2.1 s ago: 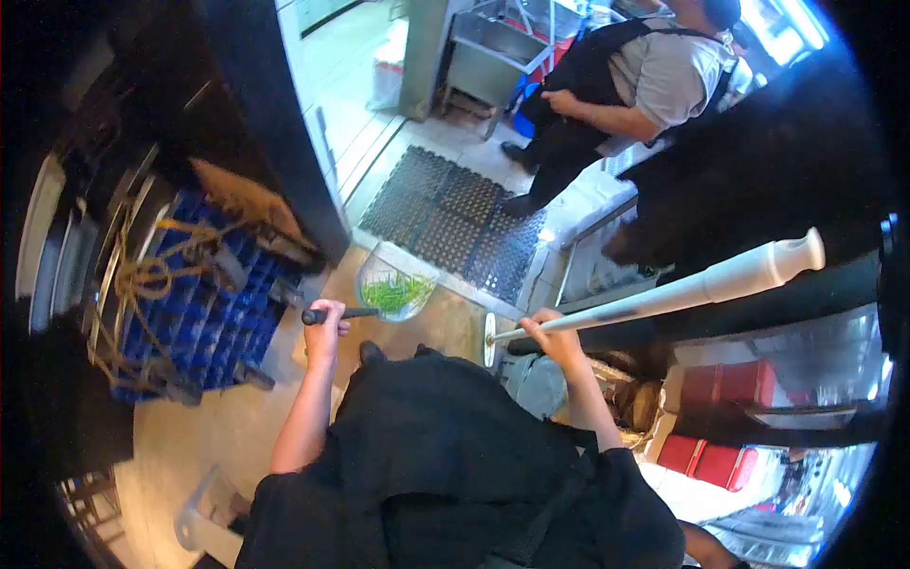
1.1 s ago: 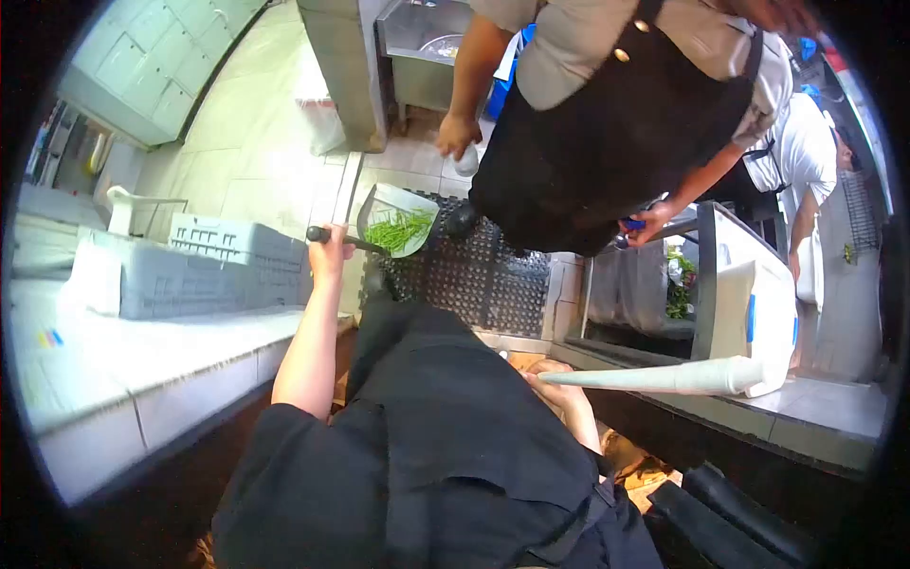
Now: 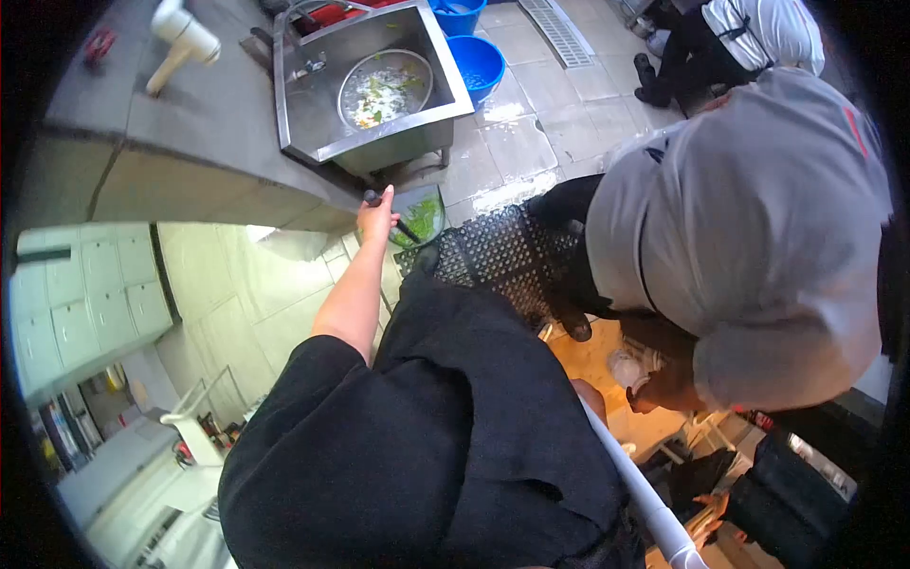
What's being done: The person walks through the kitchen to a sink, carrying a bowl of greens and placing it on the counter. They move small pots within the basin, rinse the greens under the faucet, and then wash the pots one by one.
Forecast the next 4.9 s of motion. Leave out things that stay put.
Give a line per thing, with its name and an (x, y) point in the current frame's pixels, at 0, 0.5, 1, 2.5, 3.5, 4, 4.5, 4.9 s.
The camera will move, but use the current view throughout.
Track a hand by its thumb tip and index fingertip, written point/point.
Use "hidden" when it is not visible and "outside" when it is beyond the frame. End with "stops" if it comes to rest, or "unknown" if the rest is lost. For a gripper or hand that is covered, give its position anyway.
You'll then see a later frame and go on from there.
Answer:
long-handled dustpan with green scraps: (417, 218) (419, 167) (411, 155) (486, 17) hidden hidden hidden hidden
white-handled broom: (609, 444) (551, 383) (568, 319) outside hidden hidden hidden hidden
left hand: (391, 186)/(385, 199) (395, 149)/(395, 160) (396, 150)/(380, 149) unknown
right hand: (563, 390)/(565, 390) (530, 361)/(535, 362) (548, 312)/(555, 313) (609, 282)/(608, 286) (588, 223)/(585, 231) unknown

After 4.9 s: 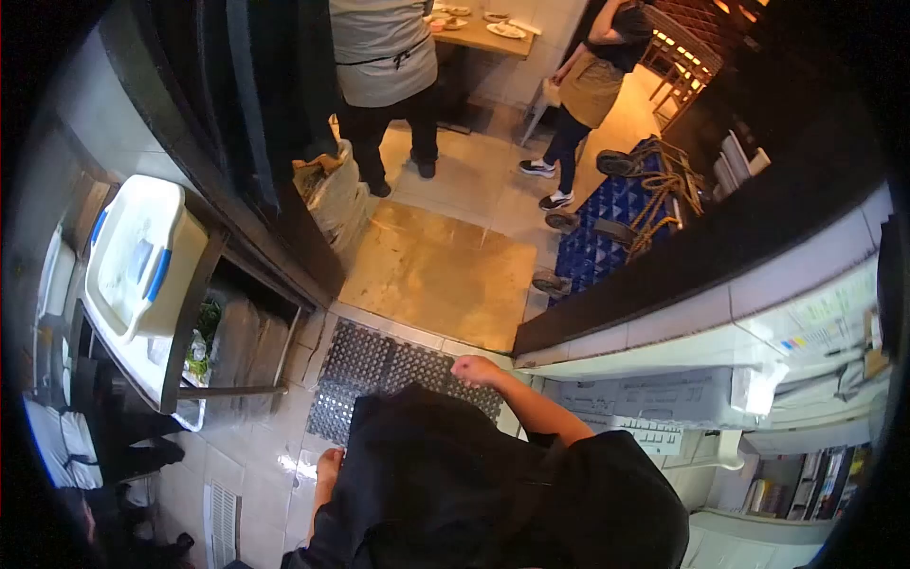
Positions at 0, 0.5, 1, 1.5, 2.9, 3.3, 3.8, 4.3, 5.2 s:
left hand: (338, 449)/(340, 451) (313, 349)/(309, 354) (351, 227)/(347, 236) (381, 120)/(382, 127) (334, 96)/(335, 103) (288, 85)/(287, 91) (265, 85)/(267, 90) (218, 76)/(218, 81) (216, 123)/(217, 126)
right hand: (451, 371)/(455, 375) (497, 322)/(494, 325) (496, 243)/(496, 248) (462, 117)/(460, 119) (386, 91)/(387, 95) (352, 64)/(355, 65) (300, 65)/(300, 67) (288, 67)/(290, 70) (235, 73)/(236, 75)

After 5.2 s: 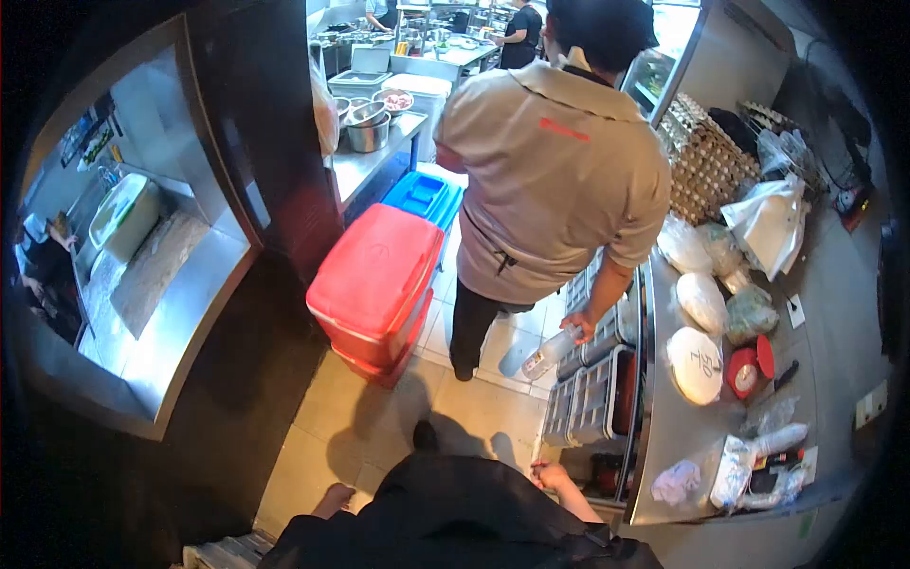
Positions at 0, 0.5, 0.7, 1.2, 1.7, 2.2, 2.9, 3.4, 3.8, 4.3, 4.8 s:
left hand: (358, 491)/(352, 497) (454, 307)/(448, 314) (462, 306)/(454, 314) (456, 292)/(452, 305) (507, 168)/(502, 176) (467, 207)/(460, 209) (482, 132)/(477, 135) (479, 132)/(473, 135) (480, 103)/(480, 106) (445, 47)/(443, 52) (439, 47)/(436, 52)
right hand: (531, 470)/(527, 469) (558, 415)/(556, 419) (565, 378)/(564, 383) (569, 288)/(569, 294) (566, 239)/(565, 243) (568, 202)/(568, 206) (553, 147)/(553, 151) (542, 130)/(542, 134) (528, 107)/(528, 110) (521, 100)/(520, 103) (510, 96)/(511, 99)

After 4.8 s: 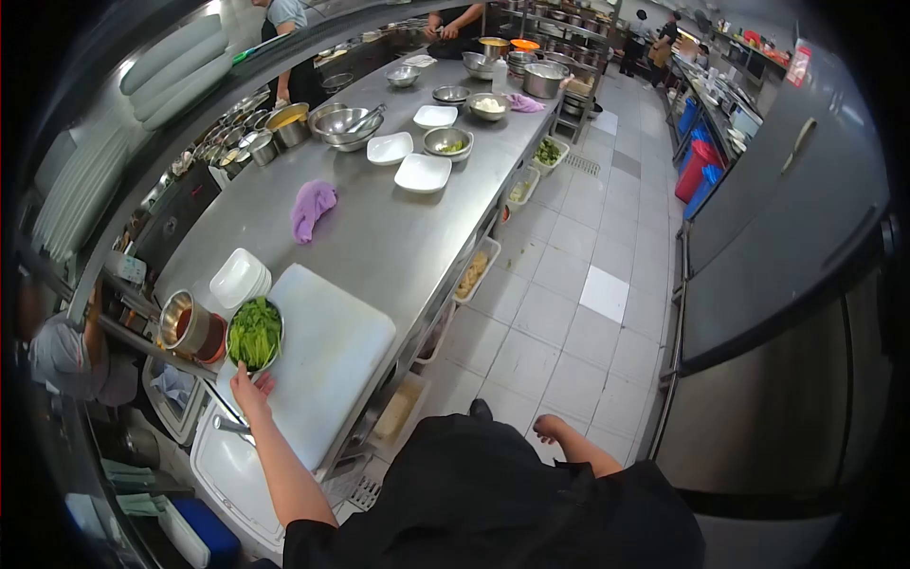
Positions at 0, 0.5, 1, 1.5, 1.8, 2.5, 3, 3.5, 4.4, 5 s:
steel bowl of chopped greens: (255, 334) (259, 349) (267, 371) stops
left hand: (238, 362)/(243, 368) (246, 384)/(251, 384) (239, 407)/(252, 405) stops
right hand: (534, 429)/(535, 433) (519, 370)/(519, 375) (511, 397)/(512, 402) (505, 402)/(506, 407) stops

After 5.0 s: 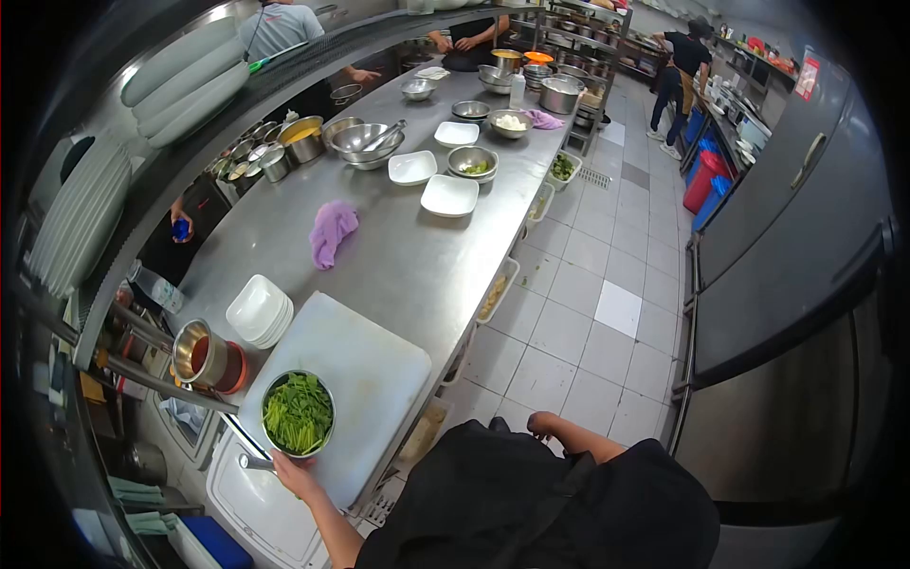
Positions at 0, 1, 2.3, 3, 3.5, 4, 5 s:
steel bowl of chopped greens: (297, 413) (298, 413) (296, 414) (297, 413) (297, 413) (296, 413) outside
left hand: (272, 451)/(283, 445) (273, 452)/(283, 443) (274, 452)/(281, 443) (274, 452)/(281, 442) (275, 452)/(279, 442) (286, 444)/(289, 449) outside
right hand: (529, 430)/(530, 434) (529, 426)/(530, 431) (530, 428)/(529, 432) (529, 428)/(530, 434) (528, 425)/(529, 430) (482, 431)/(485, 433) outside

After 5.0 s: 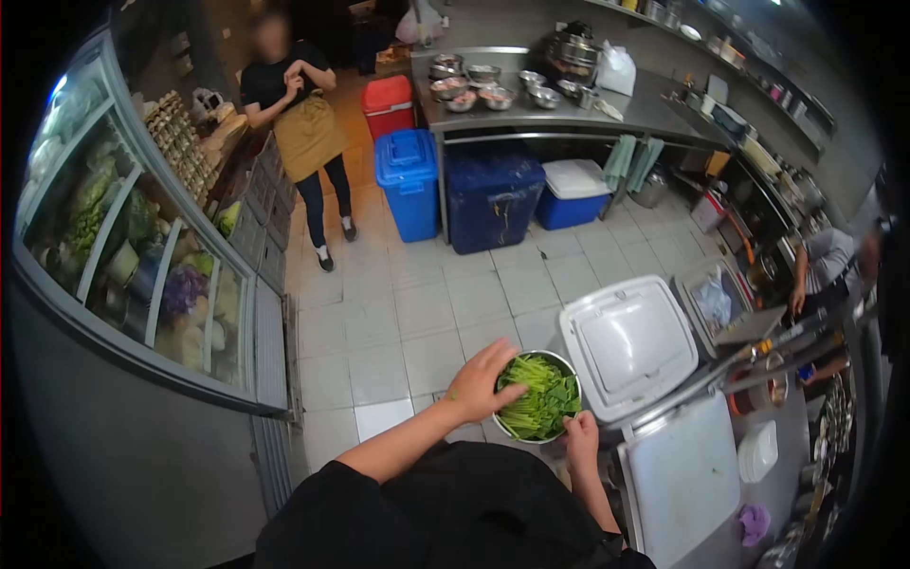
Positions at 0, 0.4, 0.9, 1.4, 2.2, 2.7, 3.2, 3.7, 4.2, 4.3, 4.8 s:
steel bowl of chopped greens: (536, 397) (475, 314) (535, 217) (594, 175) (673, 141) (665, 114) (660, 104) stops
left hand: (522, 389)/(514, 347) (497, 324)/(503, 291) (551, 220)/(561, 201) (589, 129)/(588, 132) (663, 127)/(663, 128) (661, 108)/(661, 110) (665, 106)/(665, 109) (682, 111)/(681, 114) stops
right hand: (566, 418)/(573, 424) (507, 337)/(510, 345) (550, 237)/(552, 244) (608, 184)/(608, 188) (697, 150)/(693, 153) (708, 210)/(707, 217) (720, 221)/(720, 225) (728, 141)/(726, 143) (695, 130)/(694, 131) (689, 132)/(688, 132) (682, 142)/(680, 144)

